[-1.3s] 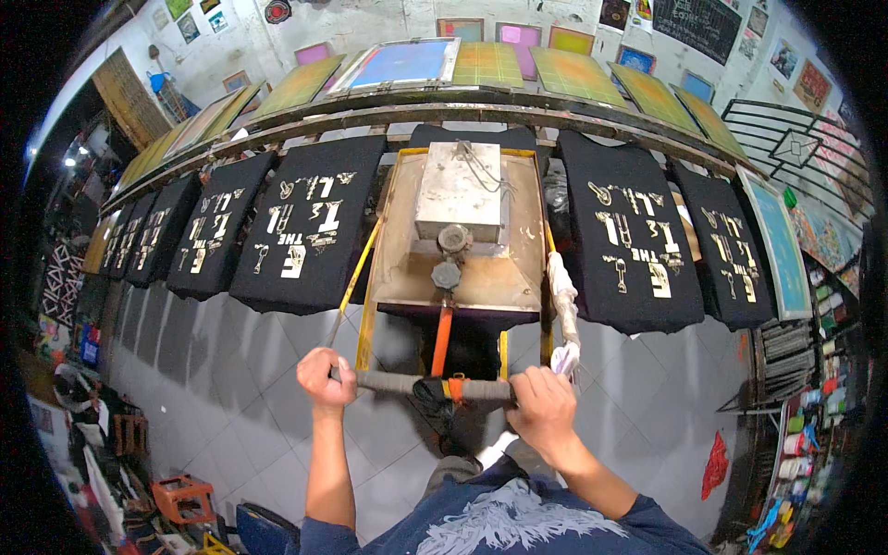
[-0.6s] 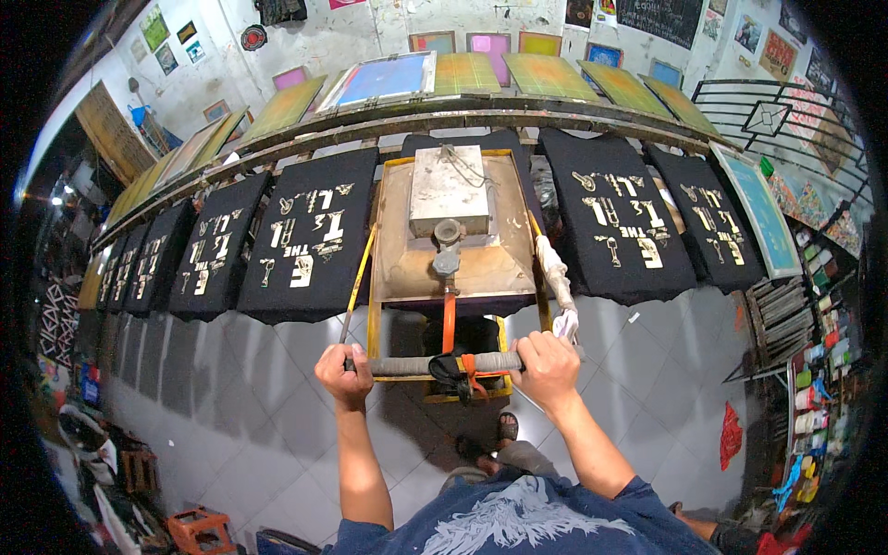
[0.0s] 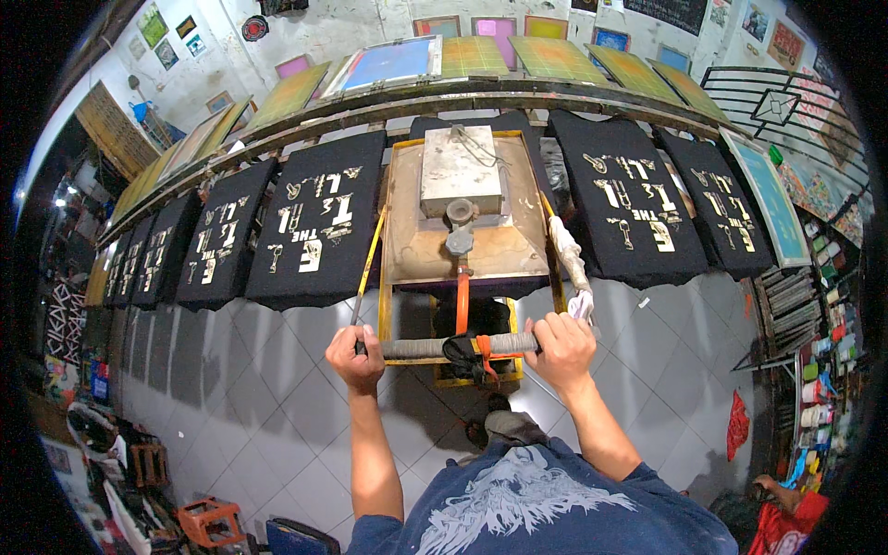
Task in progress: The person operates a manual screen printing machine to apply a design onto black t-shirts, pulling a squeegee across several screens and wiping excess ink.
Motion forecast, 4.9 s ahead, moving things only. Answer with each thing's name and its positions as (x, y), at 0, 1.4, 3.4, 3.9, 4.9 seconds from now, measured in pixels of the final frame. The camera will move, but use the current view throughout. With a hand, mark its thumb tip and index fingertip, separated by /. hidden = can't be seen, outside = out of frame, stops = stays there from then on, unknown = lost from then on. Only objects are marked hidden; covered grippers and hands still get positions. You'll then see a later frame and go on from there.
yellow-framed metal flash dryer with handlebar: (462, 230) (369, 254) (307, 196) (308, 193) (313, 190)
left hand: (366, 325)/(365, 343) (306, 365)/(300, 380) (259, 272)/(261, 288) (265, 280)/(265, 293) (255, 289)/(257, 302)
right hand: (529, 327)/(541, 338) (449, 377)/(455, 389) (379, 250)/(379, 239) (380, 258)/(383, 244) (371, 250)/(377, 251)

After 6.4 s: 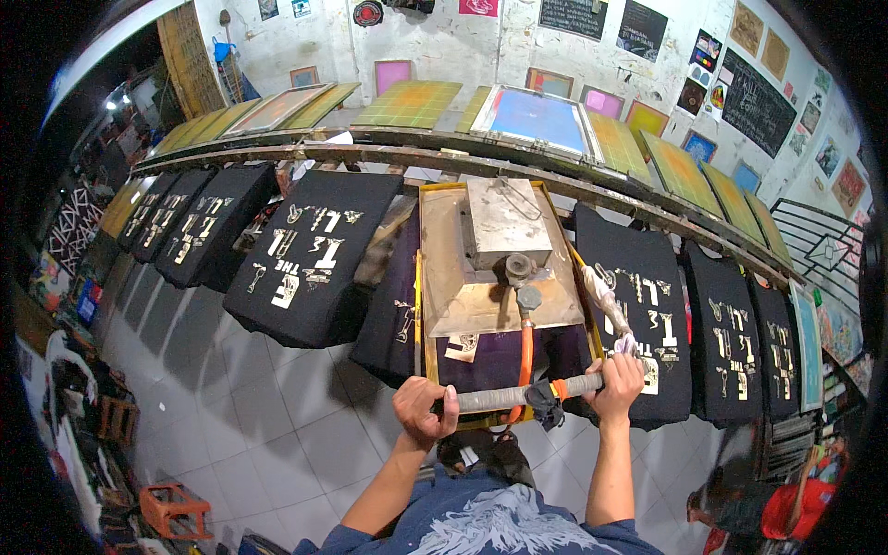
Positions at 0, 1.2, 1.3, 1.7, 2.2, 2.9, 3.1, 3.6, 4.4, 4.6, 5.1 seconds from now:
yellow-framed metal flash dryer with handlebar: (505, 284) (505, 283) (504, 285) (505, 282) (508, 284) (501, 274) (503, 268) (514, 273) (527, 281) (524, 278) (506, 287)
left hand: (449, 388)/(445, 396) (452, 388)/(448, 396) (453, 388)/(447, 397) (449, 389)/(444, 398) (445, 386)/(441, 397) (444, 389)/(439, 403) (440, 394)/(436, 403) (426, 383)/(424, 395) (420, 380)/(421, 391) (421, 383)/(422, 393) (440, 407)/(434, 424)
right hand: (591, 368)/(604, 375) (585, 372)/(605, 373) (586, 371)/(605, 373) (590, 369)/(603, 374) (570, 400)/(575, 336) (532, 311)/(528, 299) (531, 310)/(526, 297) (578, 347)/(590, 340) (603, 363)/(604, 373) (601, 365)/(604, 372) (609, 372)/(613, 377)

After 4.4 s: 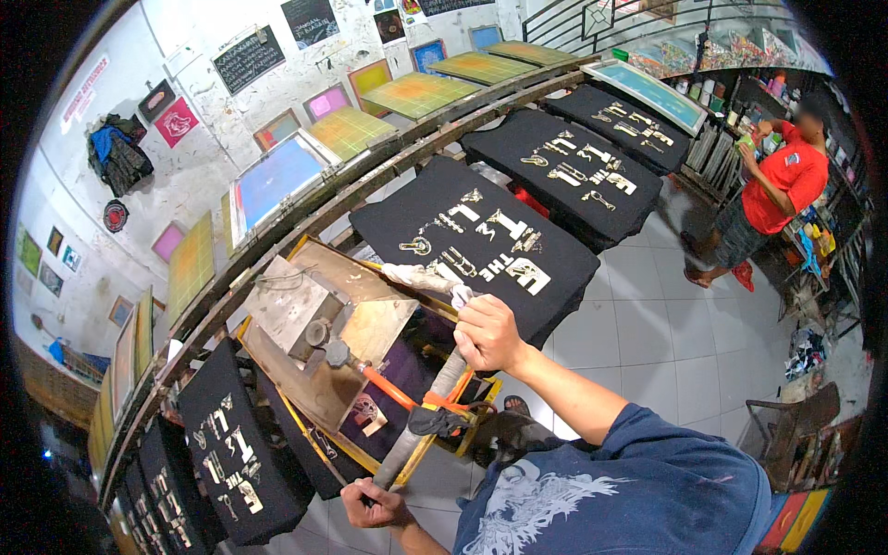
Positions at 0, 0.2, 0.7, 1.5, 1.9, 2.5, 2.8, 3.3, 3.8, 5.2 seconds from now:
yellow-framed metal flash dryer with handlebar: (333, 347) (329, 346) (325, 368) (294, 388) (278, 387) (273, 398) stops
left hand: (354, 482)/(367, 486) (358, 483)/(370, 486) (383, 488)/(397, 499) (292, 539)/(305, 543) (271, 522)/(284, 523) (290, 506)/(304, 510) (305, 507)/(313, 513) (294, 507)/(304, 511) (294, 507)/(304, 508) (288, 515)/(300, 513)
right hand: (456, 333)/(468, 336) (458, 334)/(468, 334) (471, 331)/(480, 329) (388, 449)/(410, 449) (360, 434)/(375, 432) (381, 397)/(392, 393) (390, 397)/(400, 393) (395, 435)/(400, 397) (408, 404)/(390, 393) (385, 415)/(387, 403)

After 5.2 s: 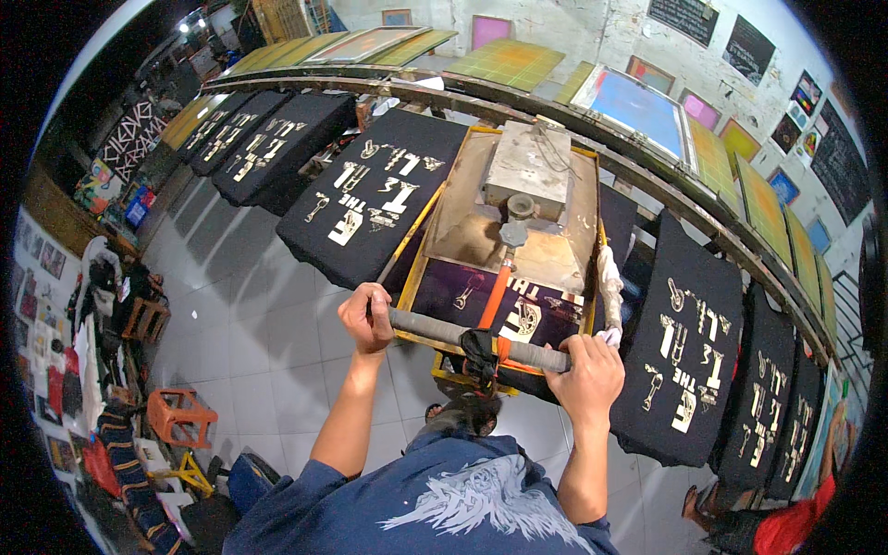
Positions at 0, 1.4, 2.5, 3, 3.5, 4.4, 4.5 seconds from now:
yellow-framed metal flash dryer with handlebar: (511, 228) (520, 227) (518, 230) (515, 237) (503, 328) (547, 338) (552, 346)
left hand: (377, 291)/(382, 300) (376, 289)/(381, 298) (378, 290)/(383, 301) (386, 288)/(384, 297) (366, 352)/(358, 357) (415, 410)/(396, 417) (409, 393)/(388, 401)
right hand: (549, 353)/(568, 353) (551, 353)/(568, 356) (552, 365)/(570, 356) (545, 390)/(565, 386) (492, 488)/(498, 509) (558, 491)/(571, 492) (547, 487)/(561, 489)

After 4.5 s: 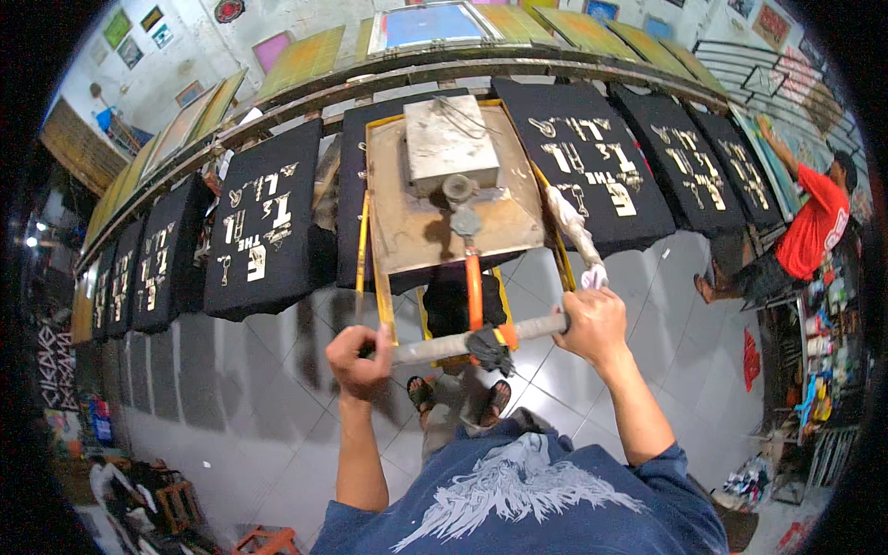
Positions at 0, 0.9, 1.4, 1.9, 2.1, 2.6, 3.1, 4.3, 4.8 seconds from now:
yellow-framed metal flash dryer with handlebar: (458, 205) (462, 193) (458, 188) (452, 196) (452, 194) (443, 198) stops
left hand: (384, 322)/(375, 344) (409, 343)/(386, 332) (427, 346)/(397, 334) (429, 344)/(399, 336) stops
right hand: (555, 320)/(566, 311) (528, 323)/(532, 306) (529, 324)/(539, 304) (538, 316)/(544, 310) (532, 320)/(542, 302) (542, 318)/(547, 310) stops

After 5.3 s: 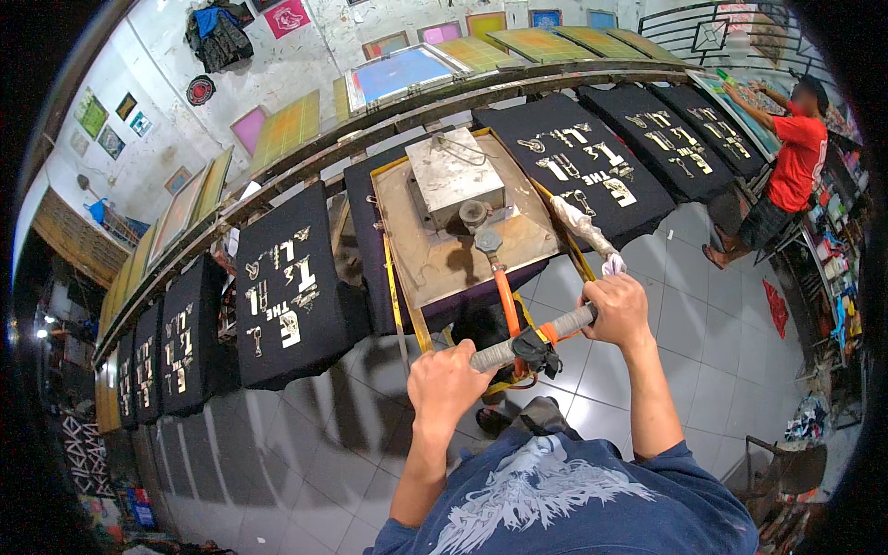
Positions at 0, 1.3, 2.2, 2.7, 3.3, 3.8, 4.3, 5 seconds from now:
yellow-framed metal flash dryer with handlebar: (466, 228) (457, 289) (390, 287) (381, 288) (374, 282) stops
left hand: (496, 362)/(467, 363) (519, 432)/(485, 441) (366, 440)/(347, 444) (387, 422)/(358, 435) (382, 403)/(357, 401) (375, 402)/(360, 399) (371, 402)/(362, 402) (383, 401)/(368, 398)
right hand: (585, 309)/(593, 303) (589, 360)/(594, 345) (478, 392)/(484, 394) (491, 388)/(498, 386) (492, 360)/(499, 360) (487, 365)/(501, 357) (494, 368)/(503, 358) (493, 358)/(506, 351)

